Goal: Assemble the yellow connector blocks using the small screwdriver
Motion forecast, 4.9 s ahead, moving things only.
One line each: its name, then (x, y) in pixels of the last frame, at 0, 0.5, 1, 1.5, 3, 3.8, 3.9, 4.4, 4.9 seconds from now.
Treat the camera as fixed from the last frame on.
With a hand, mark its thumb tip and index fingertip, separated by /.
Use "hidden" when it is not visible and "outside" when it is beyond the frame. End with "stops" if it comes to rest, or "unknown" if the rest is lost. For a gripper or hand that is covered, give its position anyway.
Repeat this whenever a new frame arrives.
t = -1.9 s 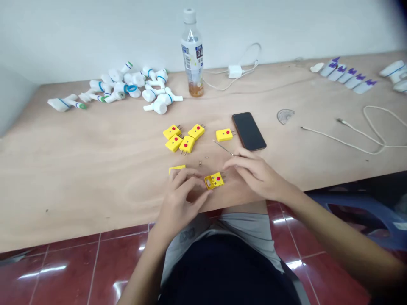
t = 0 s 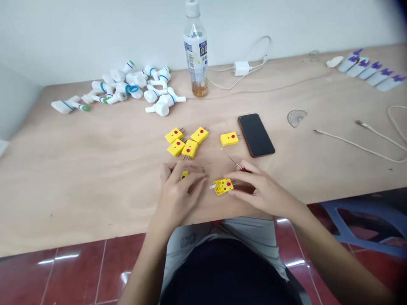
small purple-handled screwdriver: (242, 169) (255, 169) (244, 186) (244, 185) hidden (242, 161) (244, 160) (242, 173) (243, 174)
small white connector insert: (213, 186) (213, 187) (212, 188) (213, 186) hidden (208, 180) (203, 177) (206, 173) (197, 173)
left hand: (202, 178)/(205, 179) (208, 187)/(210, 186) (211, 189)/(213, 189) (211, 188)/(213, 189) (211, 186)/(212, 187) (205, 183)/(206, 186) (202, 180)/(202, 183) (194, 181)/(204, 174) (194, 174)/(194, 178)
right hand: (230, 190)/(221, 179) (250, 172)/(237, 162) (238, 189)/(234, 192) (237, 189)/(240, 195) (213, 180)/(213, 183) (237, 166)/(233, 169) (240, 164)/(234, 165) (236, 176)/(227, 171) (237, 178)/(227, 172)

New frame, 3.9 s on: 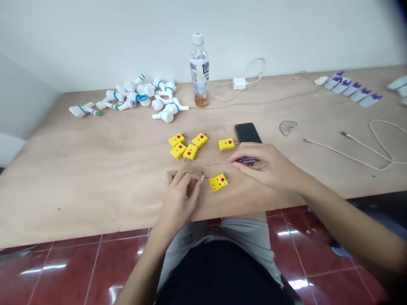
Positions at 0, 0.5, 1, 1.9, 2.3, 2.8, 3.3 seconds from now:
small purple-handled screwdriver: (238, 161) (237, 174) (238, 175) (250, 161) (233, 166) (230, 170) (232, 170)
small white connector insert: (202, 177) (204, 174) (196, 174) (214, 171) stops
left hand: (200, 180)/(201, 183) (194, 181)/(203, 175) (193, 174)/(193, 178) (223, 186)/(221, 179) stops
right hand: (235, 165)/(230, 166) (231, 177)/(223, 171) (232, 178)/(223, 172) (255, 150)/(251, 169) (241, 149)/(238, 173) (233, 154)/(240, 175) (235, 154)/(241, 175)

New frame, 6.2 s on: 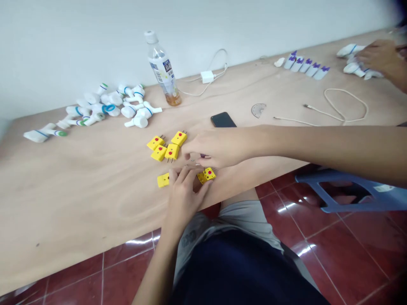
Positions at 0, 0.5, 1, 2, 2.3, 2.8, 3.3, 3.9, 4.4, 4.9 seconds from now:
small purple-handled screwdriver: (203, 157) (206, 159) (212, 144) (230, 148) (234, 150) (231, 168) (228, 183) (232, 176) (229, 177) (220, 122)
left hand: (209, 178)/(205, 173) (209, 178)/(205, 172) (206, 178)/(203, 174) (206, 183)/(208, 178) (203, 177)/(203, 178) (196, 164)/(200, 170) (205, 192)/(209, 189) (175, 186)/(175, 184) (169, 186)/(170, 179) (188, 157)/(191, 159)
right hand: (197, 163)/(205, 166) (204, 166)/(210, 170) (205, 155)/(206, 154) (224, 151)/(222, 150) (226, 154)/(224, 159) (205, 176)/(202, 169) (222, 186)/(213, 179) (219, 182)/(212, 176) (218, 179)/(210, 177) (214, 115)/(207, 127)

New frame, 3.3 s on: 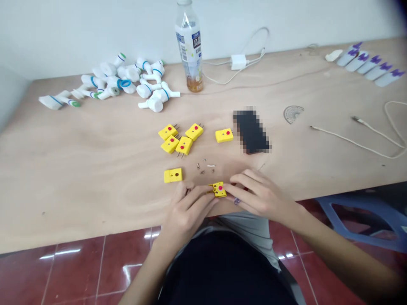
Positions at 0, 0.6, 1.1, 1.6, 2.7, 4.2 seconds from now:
open yellow connector block: (218, 190) (215, 185) stops
small purple-handled screwdriver: (240, 195) (248, 190) (244, 188) (257, 129) (243, 188) (240, 188)
left hand: (215, 201)/(219, 199) (182, 186)/(182, 184) (175, 184)/(178, 177) (201, 157)/(204, 159) (202, 155)/(203, 156) (220, 176)/(219, 182)
right hand: (234, 195)/(224, 187) (231, 191)/(224, 184) (230, 187)/(222, 184) (254, 119)/(236, 131) (225, 191)/(221, 177) (226, 188)/(222, 179)

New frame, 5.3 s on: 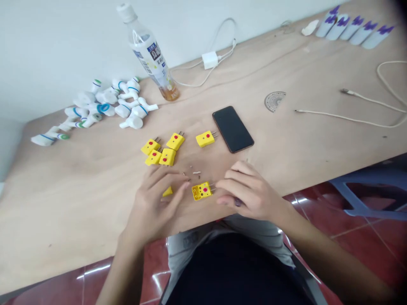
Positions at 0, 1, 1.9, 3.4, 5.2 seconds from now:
small purple-handled screwdriver: (239, 200) (204, 174) (210, 168) (197, 186) hidden
left hand: (185, 181)/(190, 181) (205, 200)/(207, 192) (206, 199)/(206, 192) (207, 197)/(207, 189) (205, 198)/(199, 182)
right hand: (219, 198)/(218, 194) (206, 153)/(216, 181) (219, 141)/(220, 176) (200, 171)/(189, 183) unknown

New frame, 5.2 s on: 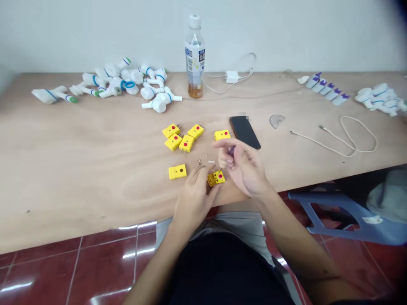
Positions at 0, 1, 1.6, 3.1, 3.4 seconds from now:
small purple-handled screwdriver: hidden (232, 164) (234, 150) (234, 163) (237, 145)
left hand: (217, 183)/(217, 166) (216, 182)/(218, 173) (216, 182)/(217, 188) (219, 183)/(213, 190) (216, 182)/(211, 191)

